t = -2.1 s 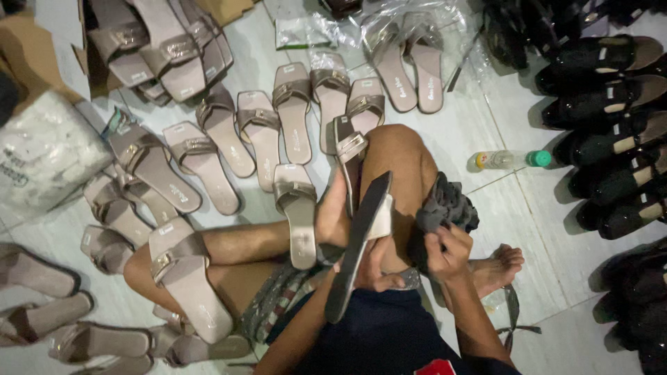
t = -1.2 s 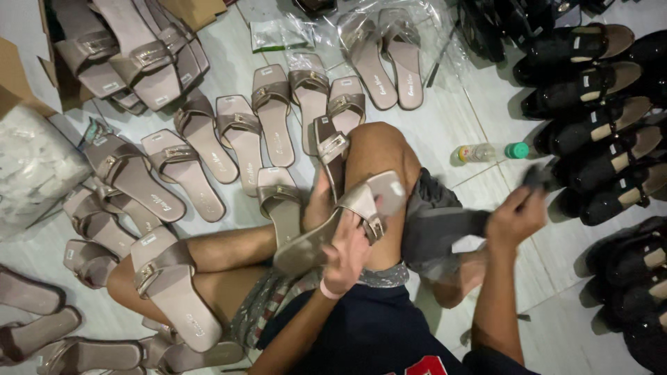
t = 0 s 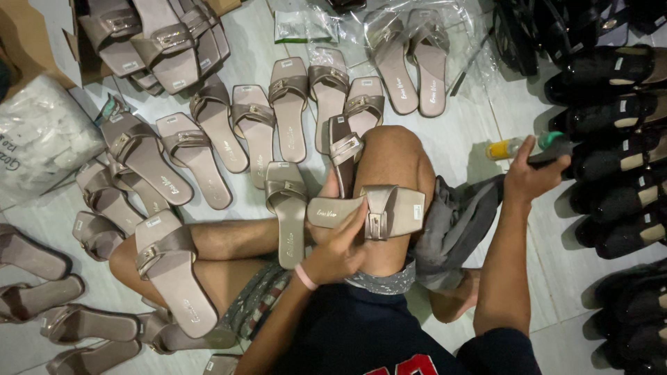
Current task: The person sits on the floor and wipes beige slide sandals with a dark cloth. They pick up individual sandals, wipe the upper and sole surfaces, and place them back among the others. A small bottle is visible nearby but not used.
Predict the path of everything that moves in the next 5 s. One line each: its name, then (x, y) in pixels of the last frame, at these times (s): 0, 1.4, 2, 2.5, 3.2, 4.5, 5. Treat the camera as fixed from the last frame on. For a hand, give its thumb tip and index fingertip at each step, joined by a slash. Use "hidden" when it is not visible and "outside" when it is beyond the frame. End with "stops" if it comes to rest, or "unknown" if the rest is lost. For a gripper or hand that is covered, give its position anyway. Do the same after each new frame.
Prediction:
beige slide sandal with buckle: (367, 213) (354, 208) (355, 207) (358, 206) (354, 211) (210, 289) outside
beige slide sandal with buckle: (175, 274) (175, 274) (175, 274) (175, 274) (175, 274) (180, 289) outside
dark gray cloth: (454, 224) (447, 229) (436, 235) (433, 236) (425, 237) hidden hidden
small bottle with green cap: (523, 147) (486, 157) (486, 157) (486, 157) (486, 157) hidden hidden
left hand: (364, 248)/(362, 200) (341, 227)/(344, 208) (357, 239)/(351, 211) (359, 242)/(353, 209) (363, 249)/(357, 215) (187, 278)/(177, 270) outside
right hand: (531, 137)/(556, 143) (511, 187)/(512, 192) (415, 218)/(398, 206) (415, 222)/(398, 205) (418, 212)/(414, 204) (309, 231)/(308, 223) (309, 203)/(314, 197)

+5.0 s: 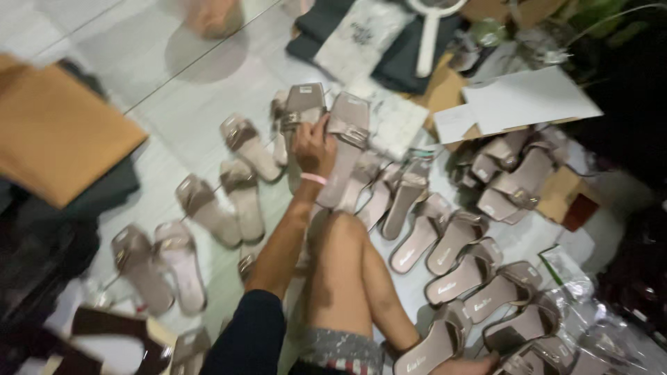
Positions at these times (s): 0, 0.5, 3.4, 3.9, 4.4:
beige slide sandal with buckle: (344, 144) (346, 85) (364, 102) stops
beige slide sandal with buckle: (305, 127) (327, 98) stops
beige slide sandal with buckle: hidden hidden (607, 141) outside (618, 196)
left hand: (326, 133)/(326, 114) (378, 138)/(373, 119) (618, 181)/(583, 138) (645, 157)/(628, 105) (547, 252)/(571, 190)
right hand: (482, 342)/(488, 343) outside unknown

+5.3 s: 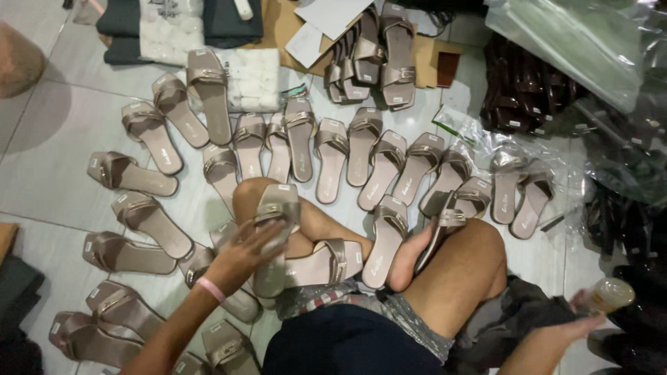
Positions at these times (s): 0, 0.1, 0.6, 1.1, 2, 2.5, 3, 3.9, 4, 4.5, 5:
dark gray cloth: (516, 325) (515, 328) (495, 327) (487, 328) (447, 298) (453, 296) (450, 290) (457, 291) (458, 295) stops
small bottle with green cap: (607, 299) (604, 292) (549, 266) (546, 260) stops
beige slide sandal with buckle: (273, 237) (276, 243) (266, 217) (346, 210) (358, 204) (359, 208) (358, 206) (373, 220) (377, 223) (344, 219) (360, 250)
left hand: (263, 257)/(286, 244) (265, 261)/(261, 238) (287, 262)/(257, 237) (301, 224)/(337, 208) (297, 234)/(346, 210) (296, 235)/(344, 210) (297, 237)/(345, 213) (316, 262)/(346, 234) (317, 262)/(349, 235) (347, 238)/(345, 208) (346, 252)/(356, 237)
right hand: (637, 312)/(619, 288) (648, 311)/(643, 315) (567, 266)/(595, 275) (510, 293)/(511, 300) (369, 316)/(370, 310) (383, 300)/(383, 292) (386, 302)/(386, 297) (369, 275)/(369, 263) (368, 275)/(370, 267) (382, 295)/(388, 286) (384, 276)/(409, 248)

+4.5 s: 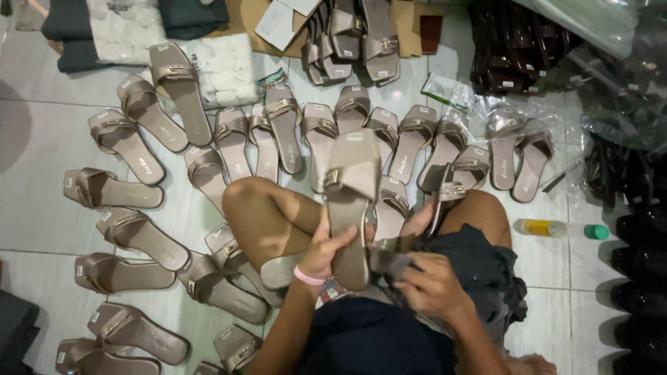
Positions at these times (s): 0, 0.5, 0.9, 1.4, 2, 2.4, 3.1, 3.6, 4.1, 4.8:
dark gray cloth: (474, 276) (476, 278) (480, 275) (481, 274) (477, 268) (468, 263) (474, 274) (481, 278) (491, 278) (495, 276)
beige slide sandal with buckle: (351, 208) (369, 239) (382, 253) (406, 247) (392, 259) (386, 263) (388, 265) (393, 257) (394, 246) (392, 247)
left hand: (356, 228)/(350, 197) (356, 243)/(364, 225) (370, 256)/(378, 226) (385, 281)/(355, 233) (418, 297)/(394, 211) (397, 284)/(405, 222) (401, 281)/(407, 219) (398, 279)/(402, 215) (421, 268)/(428, 232) (428, 274)/(444, 242)
right hand: (398, 282)/(403, 272) (400, 264)/(423, 233) (399, 271)/(413, 263) (406, 260)/(431, 246) (432, 268)/(441, 272) (432, 277)/(426, 271) (425, 291)/(420, 285) (424, 289)/(427, 292) (433, 295)/(431, 289) (441, 297)/(444, 298)

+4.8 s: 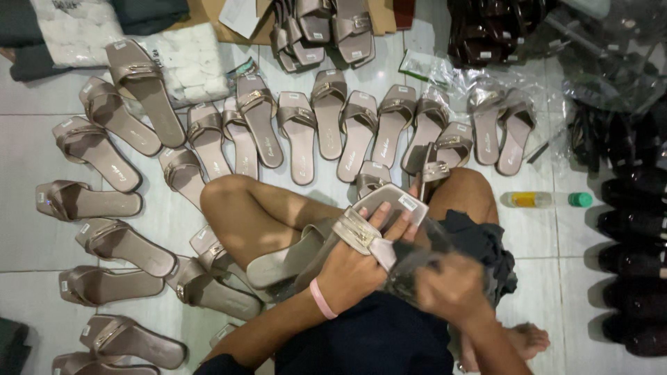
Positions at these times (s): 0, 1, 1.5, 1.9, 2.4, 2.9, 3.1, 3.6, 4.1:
dark gray cloth: (469, 255) (529, 271) (521, 269) (521, 258) (504, 251) (490, 252) (491, 256) (498, 274) (520, 265)
small bottle with green cap: (548, 199) (548, 199) (548, 199) (545, 203) (550, 197) (584, 247) (589, 252) (565, 220) (577, 214)
beige slide sandal with buckle: (363, 237) (460, 248) (449, 242) (452, 231) (456, 218) (442, 206) (451, 208) (478, 234) (477, 236)
left hand: (401, 262)/(414, 228) (477, 265)/(505, 251) (466, 222)/(472, 206) (454, 199)/(464, 194) (448, 192)/(456, 188) (436, 197)/(436, 184) (437, 194)/(448, 188) (459, 209)/(484, 208) (453, 215)/(483, 213)
right hand: (418, 281)/(421, 283) (486, 270)/(489, 259) (594, 238)/(605, 247) (567, 203)/(588, 207) (565, 195)/(576, 206) (607, 256)/(589, 237) (612, 265)/(592, 254) (569, 219)/(582, 226) (489, 257)/(491, 257)

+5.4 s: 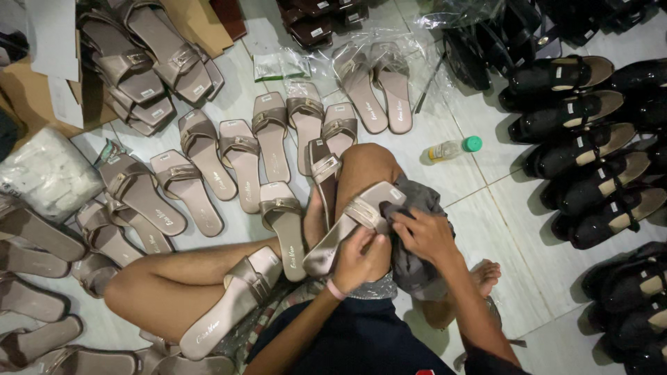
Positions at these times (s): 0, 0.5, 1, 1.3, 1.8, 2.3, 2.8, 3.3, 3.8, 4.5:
beige slide sandal with buckle: (354, 226) (352, 233) (355, 228) (355, 227) (352, 220) (353, 221) (352, 220) (344, 218) (163, 299) (154, 321)
left hand: (378, 238)/(378, 225) (378, 247)/(377, 240) (383, 255)/(376, 247) (374, 248)/(374, 231) (372, 239)/(366, 222) (377, 231)/(358, 203) (374, 223)/(355, 203) (337, 252)/(320, 201) (164, 329)/(119, 315) (240, 343)/(204, 327)
right hand: (398, 225)/(398, 217) (392, 248)/(401, 240) (368, 241)/(377, 226) (378, 247)/(385, 241) (362, 226)/(369, 202) (389, 217)/(387, 209) (404, 235)/(409, 230) (421, 220)/(437, 225) (477, 150)/(495, 140) (475, 142)/(524, 155)

